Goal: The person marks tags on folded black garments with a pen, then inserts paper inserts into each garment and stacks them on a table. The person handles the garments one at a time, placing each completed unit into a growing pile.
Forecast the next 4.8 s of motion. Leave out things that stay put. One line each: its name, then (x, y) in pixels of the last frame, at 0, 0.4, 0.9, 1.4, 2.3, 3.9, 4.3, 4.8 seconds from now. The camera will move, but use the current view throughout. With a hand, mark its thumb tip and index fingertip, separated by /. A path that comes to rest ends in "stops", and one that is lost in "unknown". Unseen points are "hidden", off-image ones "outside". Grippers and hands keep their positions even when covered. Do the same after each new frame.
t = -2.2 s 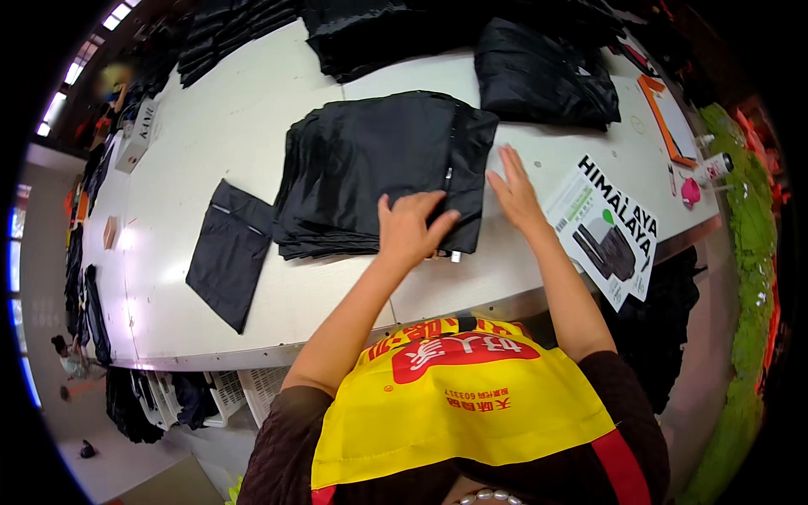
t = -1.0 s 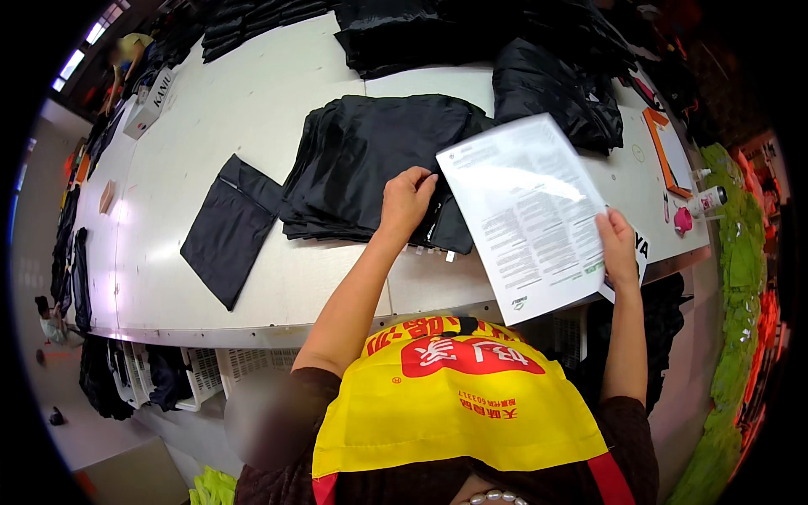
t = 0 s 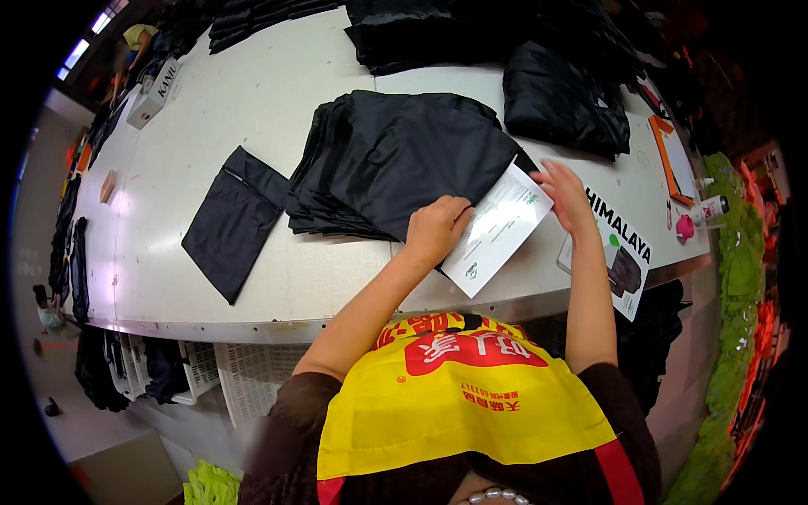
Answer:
black zippered fabric pouch: (432, 179) (436, 185) (421, 182) (425, 187) (424, 230) (210, 222) stops
black zippered fabric pouch: hidden hidden hidden hidden (391, 136) (391, 136) (391, 136) (409, 146)
printed HIMALAYA paper insert: (495, 227) (487, 214) (490, 179) (466, 214) (477, 235) hidden hidden hidden
printed HIMALAYA paper insert: (611, 247) (611, 247) (611, 247) (611, 247) (611, 247) (608, 248) (610, 246) (586, 133)
left hand: (469, 213)/(466, 206) (471, 207)/(469, 204) (477, 220)/(481, 188) (431, 222)/(422, 225) (416, 254)/(430, 253) (222, 265)/(220, 269) (421, 168)/(407, 159) (429, 159)/(420, 162)
right hand: (546, 165)/(536, 170) (497, 199)/(493, 202) (515, 215)/(509, 211) (508, 197)/(510, 196) (511, 208)/(504, 207) (611, 301)/(612, 294) (617, 295)/(618, 291) (642, 200)/(638, 192)

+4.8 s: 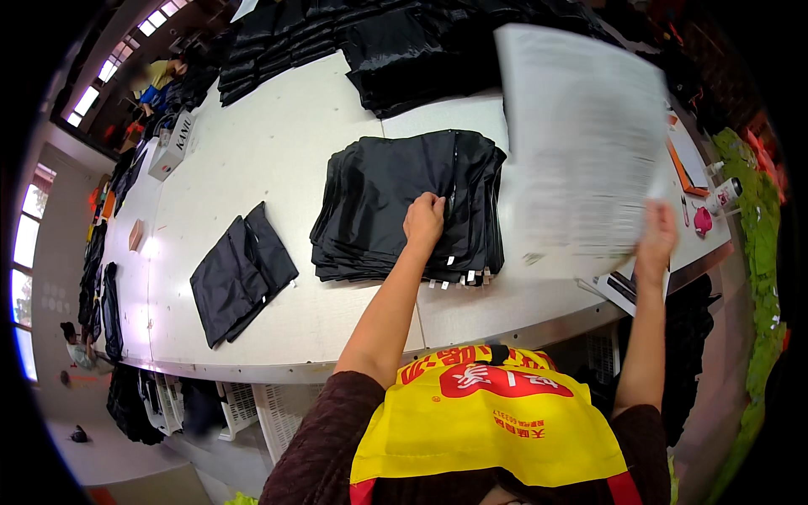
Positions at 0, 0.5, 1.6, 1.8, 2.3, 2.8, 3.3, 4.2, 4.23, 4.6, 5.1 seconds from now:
black zippered fabric pouch: (410, 202) (384, 214) (363, 248) (367, 239) (370, 229) (354, 241) (358, 238) (369, 241) (365, 240) (361, 235) (369, 257)
printed HIMALAYA paper insert: (583, 151) (511, 265) (477, 278) (472, 276) (453, 257) (436, 251) (410, 229) (419, 211) (413, 214) (403, 199) (392, 226)
left hand: (441, 199)/(434, 202) (432, 220)/(425, 222) (415, 258)/(404, 246) (413, 254)/(398, 240) (409, 242)/(405, 239) (405, 241)/(402, 237) (410, 238)/(407, 216) (440, 244)/(433, 215) (440, 241)/(429, 211) (423, 244)/(421, 216) (401, 306)/(408, 324)
right hand: (650, 206)/(646, 199) (550, 214)/(551, 214) (503, 218)/(501, 219) (498, 218)/(495, 221) (456, 193)/(459, 190) (458, 247)/(455, 240) (430, 238)/(419, 238) (436, 222)/(431, 208) (433, 224)/(426, 210) (448, 280)/(443, 263) (443, 307)/(441, 294)

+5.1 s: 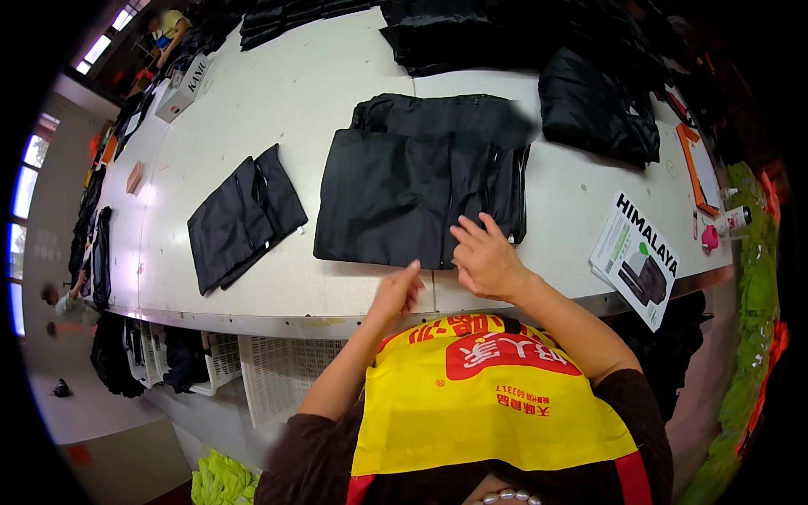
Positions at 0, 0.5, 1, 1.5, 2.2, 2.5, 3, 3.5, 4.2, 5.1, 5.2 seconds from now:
black zippered fabric pouch: (404, 199) (378, 216) (223, 225) (241, 229) stops
black zippered fabric pouch: (442, 116) (442, 116) (442, 116) (442, 116) (442, 165) (439, 160) (441, 171) (447, 190) (456, 196) (444, 194) (445, 194)
printed HIMALAYA paper insert: (431, 175) (418, 209) hidden hidden hidden hidden hidden hidden hidden hidden hidden
printed HIMALAYA paper insert: (635, 258) (635, 258) (636, 252) (637, 254) (639, 255) (675, 172) (564, 237) (530, 244) (515, 228) (504, 182) (494, 221)
left hand: (417, 263)/(421, 283) (368, 257)/(369, 239) (239, 229)/(247, 232) (449, 195)/(441, 186) (478, 190)/(466, 178) (464, 169)/(459, 170) (462, 184)/(458, 183) (474, 223)/(474, 219) (475, 219)/(476, 213) (492, 219)/(495, 186) (494, 223)/(497, 185)
right hand: (463, 268)/(463, 255) (494, 205)/(499, 188) (629, 315)/(645, 284) (644, 306)/(643, 294) (651, 291)/(653, 290) (700, 236)/(698, 233) (623, 211)/(622, 216) (541, 189)/(540, 189) (529, 206)/(526, 210) (537, 182)/(522, 175) (534, 186)/(536, 158)

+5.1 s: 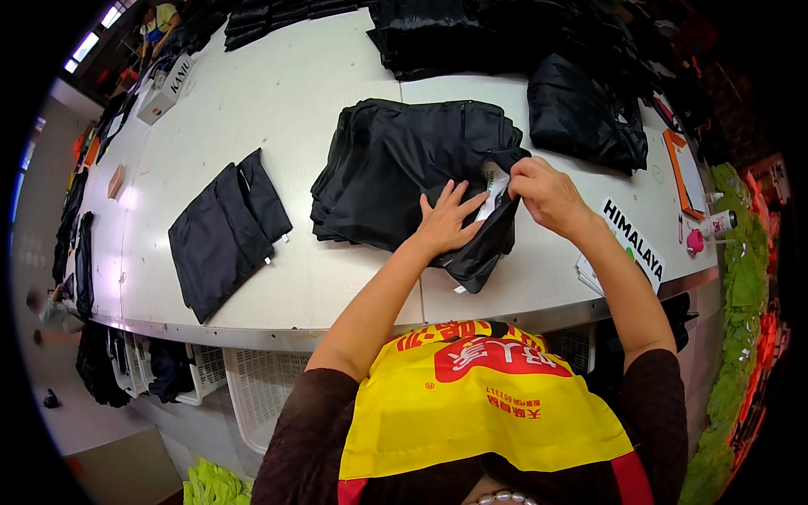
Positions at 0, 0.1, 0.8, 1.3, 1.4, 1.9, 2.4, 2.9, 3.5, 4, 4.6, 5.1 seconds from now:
black zippered fabric pouch: (432, 205) (433, 204) (431, 224) (451, 229) (451, 229) (212, 201) (222, 220) stops
black zippered fabric pouch: hidden hidden (418, 125) (418, 125) (418, 125) (418, 125) (418, 125) (425, 171) (412, 175) (390, 184) (385, 203) (380, 195)
printed HIMALAYA paper insert: (492, 192) (482, 231) (488, 221) (473, 241) (470, 245) (233, 204) hidden hidden hidden hidden hidden hidden
printed HIMALAYA paper insert: (629, 252) (629, 252) (629, 252) (629, 252) (629, 252) (622, 263) (622, 262) (623, 256) (554, 162) (539, 229) (474, 232) (457, 217)
left hand: (479, 229)/(483, 195) (482, 233)/(484, 195) (484, 309)/(474, 296) (399, 260)/(420, 262) (396, 257)/(404, 245) (215, 240)/(212, 236) (392, 191)/(385, 179) (456, 187)/(447, 186) (446, 187)/(439, 194) (430, 198)/(426, 198) (438, 231)/(438, 226) (428, 222)/(428, 218)
right hand: (527, 193)/(512, 186) (524, 197)/(526, 168) (516, 204)/(510, 200) (519, 223)/(517, 199) (522, 225)/(518, 198) (622, 311)/(642, 276) (636, 308)/(639, 306) (650, 290)/(649, 288) (623, 164)/(617, 160) (590, 183)/(588, 186) (471, 167)/(473, 169) (484, 187)/(483, 189)

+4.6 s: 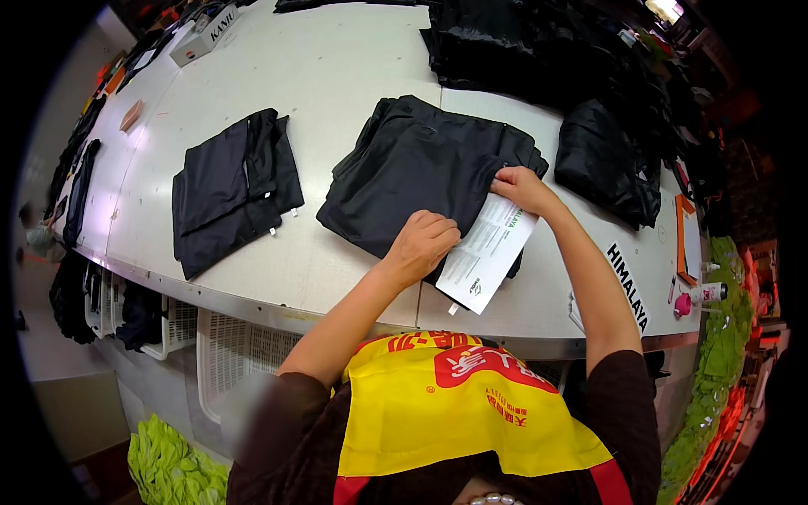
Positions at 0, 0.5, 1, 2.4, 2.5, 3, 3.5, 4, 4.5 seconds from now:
black zippered fabric pouch: (423, 205) (416, 198) (399, 202) (418, 231) (426, 219) (410, 225) (387, 155) (223, 182) (228, 187)
printed HIMALAYA paper insert: (487, 250) (474, 233) (464, 221) (516, 219) (530, 228) (511, 245) (487, 257) hidden hidden
left hand: (450, 242)/(451, 237) (442, 231)/(443, 227) (458, 231)/(465, 205) (423, 285)/(425, 281) (412, 287)/(411, 282) (361, 243)/(371, 236) (294, 203)/(301, 174) (193, 216)/(196, 213) (446, 203)/(440, 189)
right hand: (492, 188)/(493, 189) (501, 209)/(498, 211) (473, 228)/(462, 212) (463, 244)/(466, 219) (473, 239)/(489, 208) (471, 256)/(498, 223) (434, 258)/(439, 263) (579, 311)/(594, 288) (611, 361)/(613, 354)

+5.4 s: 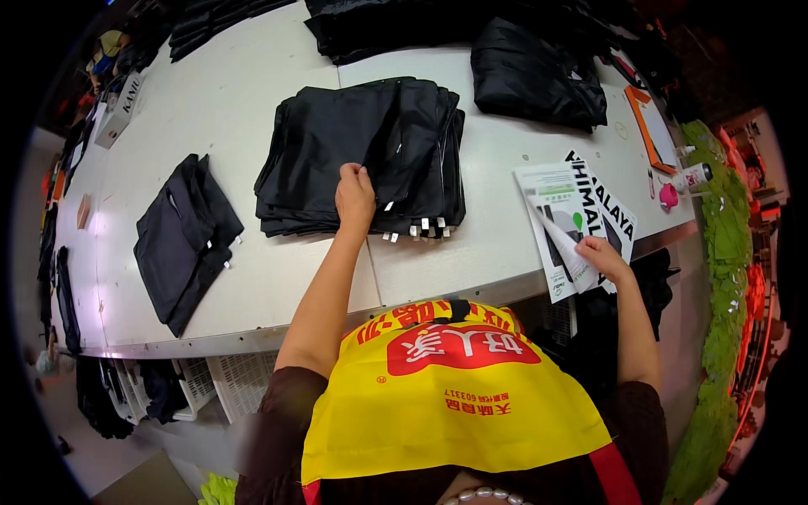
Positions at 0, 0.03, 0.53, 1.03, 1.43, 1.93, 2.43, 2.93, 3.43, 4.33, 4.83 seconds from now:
black zippered fabric pouch: (360, 149) (362, 148) (345, 151) (324, 167) (311, 188) (331, 205) (333, 206) (338, 204) (339, 201) (326, 207) (178, 233)
printed HIMALAYA paper insert: (564, 221) (566, 218) (617, 93) (499, 197) (442, 213) (430, 208) (415, 200) (421, 187) (420, 144) (398, 209) (196, 217)
printed HIMALAYA paper insert: (563, 252) (555, 228) stops
left hand: (363, 166)/(358, 167) (368, 166)/(361, 167) (371, 148)/(366, 145) (368, 162)/(363, 157) (377, 195)/(378, 184) (389, 205)/(388, 194) (404, 209)/(408, 183) (431, 212)/(416, 176) (433, 184)/(435, 161) (342, 241)/(351, 235) (180, 257)/(185, 256)
right hand: (576, 249)/(579, 255) (579, 247)/(582, 251) (689, 172)/(680, 157) (575, 157)/(570, 160) (470, 144)/(470, 148) (450, 165)/(448, 169) (429, 208)/(411, 204) (448, 236)/(439, 232) (432, 256)/(421, 251) (410, 265)/(396, 241) (587, 303)/(586, 262)

